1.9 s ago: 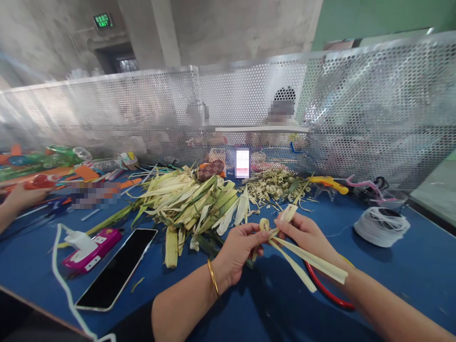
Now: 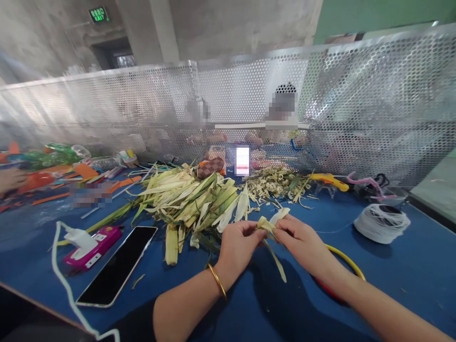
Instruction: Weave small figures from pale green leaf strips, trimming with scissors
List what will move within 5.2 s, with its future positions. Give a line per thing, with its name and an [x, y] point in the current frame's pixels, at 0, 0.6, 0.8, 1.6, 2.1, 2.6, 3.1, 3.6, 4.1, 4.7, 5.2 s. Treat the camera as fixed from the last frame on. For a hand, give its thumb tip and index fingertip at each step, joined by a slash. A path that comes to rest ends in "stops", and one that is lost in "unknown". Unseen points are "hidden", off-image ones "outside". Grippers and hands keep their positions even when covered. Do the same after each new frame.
pale green woven leaf strips: [266, 227] [267, 231] [271, 238] [282, 263] [270, 239] [262, 230] [258, 231] [255, 225] [257, 226] [269, 240] [271, 245]
left hand: [267, 232]/[270, 232] [267, 239]/[271, 245] [267, 245]/[276, 251] [296, 275]/[285, 281] [280, 242]/[273, 252] [272, 235]/[263, 243] [270, 230]/[269, 237] [262, 219]/[261, 225] [263, 221]/[258, 229] [274, 228]/[277, 248] [278, 245]/[268, 254]
right hand: [274, 227]/[286, 243] [271, 232]/[275, 240] [269, 229]/[270, 238] [274, 217]/[281, 229] [275, 234]/[287, 245] [257, 265]/[248, 259] [260, 280]/[252, 276] [264, 242]/[264, 235] [268, 234]/[280, 254] [269, 222]/[275, 232] [274, 218]/[277, 224]

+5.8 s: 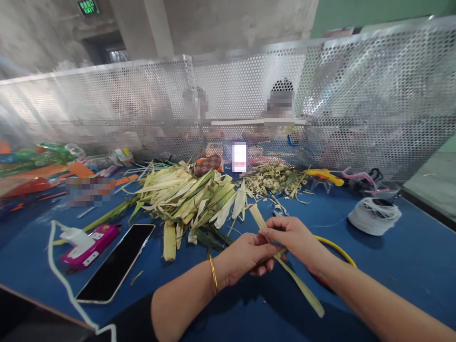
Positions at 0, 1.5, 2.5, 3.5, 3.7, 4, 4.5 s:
pale green woven leaf strips: [274, 251] [250, 213] [262, 229] [260, 229] [271, 250] [274, 264] [258, 230]
left hand: [284, 245]/[287, 260] [261, 219]/[258, 216] [270, 226]/[265, 237] [268, 224]/[266, 236] [279, 240]/[278, 259] [278, 260]/[280, 275] [262, 226]/[263, 238]
right hand: [257, 231]/[266, 242] [266, 227]/[269, 233] [262, 221]/[270, 231] [271, 223]/[281, 237] [266, 225]/[265, 229] [262, 228]/[268, 235] [268, 233]/[266, 241]

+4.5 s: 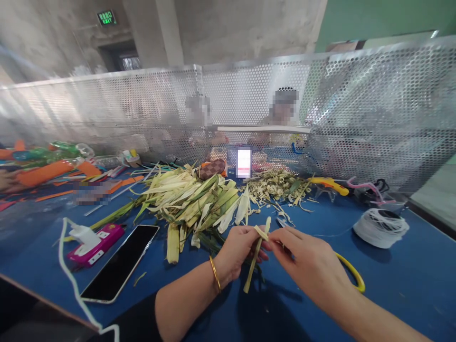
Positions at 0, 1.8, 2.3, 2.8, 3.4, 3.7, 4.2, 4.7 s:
pale green woven leaf strips: [262, 236] [267, 235] [264, 231] [265, 232] [255, 222] [259, 225] [268, 233] [263, 227]
left hand: [266, 232]/[266, 245] [272, 236]/[278, 238] [270, 231]/[271, 232] [272, 232]/[271, 232] [261, 223]/[256, 227] [270, 229]/[267, 230] [280, 247]/[277, 241] [267, 231]/[261, 229]

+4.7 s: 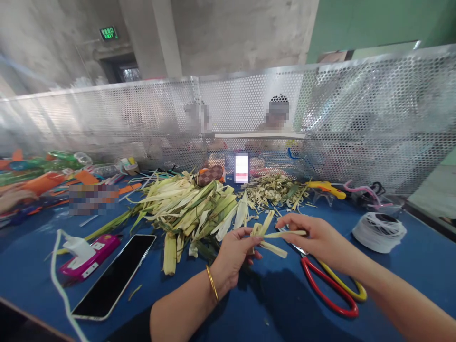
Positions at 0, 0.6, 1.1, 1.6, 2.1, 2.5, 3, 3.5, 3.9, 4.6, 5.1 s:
pale green woven leaf strips: [261, 235] [263, 235] [266, 238] [269, 243] [280, 267] [277, 260] [259, 239] [258, 239] [254, 235] [268, 256] [274, 266]
left hand: [265, 238]/[259, 236] [266, 239]/[263, 238] [267, 243]/[264, 240] [267, 249]/[271, 246] [278, 275]/[282, 281] [291, 273]/[280, 281] [272, 242]/[261, 254] [272, 237]/[268, 244] [262, 226]/[263, 236] [277, 244]/[277, 262] [280, 247]/[288, 275]
right hand: [278, 238]/[278, 235] [273, 225]/[276, 235] [269, 237]/[271, 246] [270, 238]/[271, 234] [275, 228]/[281, 242] [275, 223]/[277, 236] [257, 279]/[252, 271] [267, 294]/[249, 279] [268, 240]/[273, 247] [269, 230]/[277, 245] [274, 229]/[273, 223]

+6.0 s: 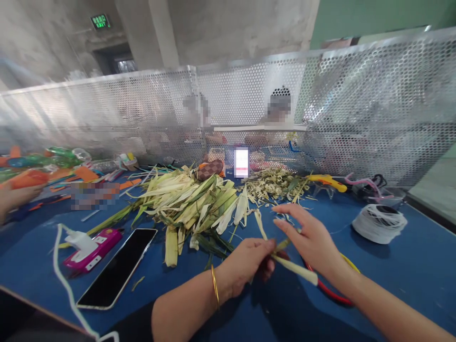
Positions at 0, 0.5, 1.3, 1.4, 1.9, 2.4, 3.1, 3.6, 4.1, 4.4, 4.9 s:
pale green woven leaf strips: [273, 253] [260, 226] [257, 229] [258, 230] [265, 237] [269, 243] [258, 223] [255, 219] [263, 213] [262, 216] [263, 227]
left hand: [280, 240]/[287, 260] [269, 227]/[268, 223] [268, 224]/[259, 235] [269, 225]/[260, 236] [271, 228]/[274, 245] [275, 237]/[271, 252] [269, 230]/[269, 233] [263, 224]/[259, 221] [254, 221]/[260, 210] [256, 226]/[266, 215] [269, 225]/[272, 228]
right hand: [278, 220]/[274, 223] [258, 247]/[261, 262] [275, 233]/[280, 248] [278, 236]/[285, 253] [270, 225]/[274, 238] [273, 219]/[272, 232] [268, 254]/[255, 250] [273, 234]/[263, 239] [274, 223]/[277, 238] [274, 227]/[279, 239] [271, 225]/[262, 221]

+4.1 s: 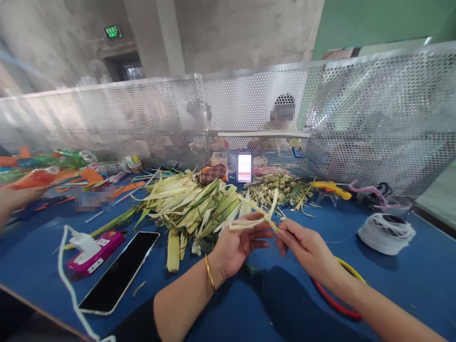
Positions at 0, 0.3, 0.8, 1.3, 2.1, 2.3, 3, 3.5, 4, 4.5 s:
pale green woven leaf strips: [267, 219] [266, 222] [267, 233] [268, 239] [262, 233] [267, 240] [270, 253] [270, 246] [273, 252] [269, 247]
left hand: [258, 227]/[264, 216] [260, 232]/[270, 221] [274, 231]/[276, 234] [271, 235]/[276, 239] [267, 230]/[270, 232] [274, 235]/[274, 243] [275, 242]/[282, 264] [276, 244]/[279, 240] [283, 250]/[282, 243] [279, 249]/[273, 239]
right hand: [278, 230]/[281, 245] [278, 233]/[283, 246] [275, 231]/[265, 227] [272, 238]/[270, 246] [280, 235]/[270, 230] [283, 250]/[273, 254] [283, 250]/[277, 256] [278, 257]/[269, 260] [277, 256]/[272, 264] [276, 246]/[279, 243]

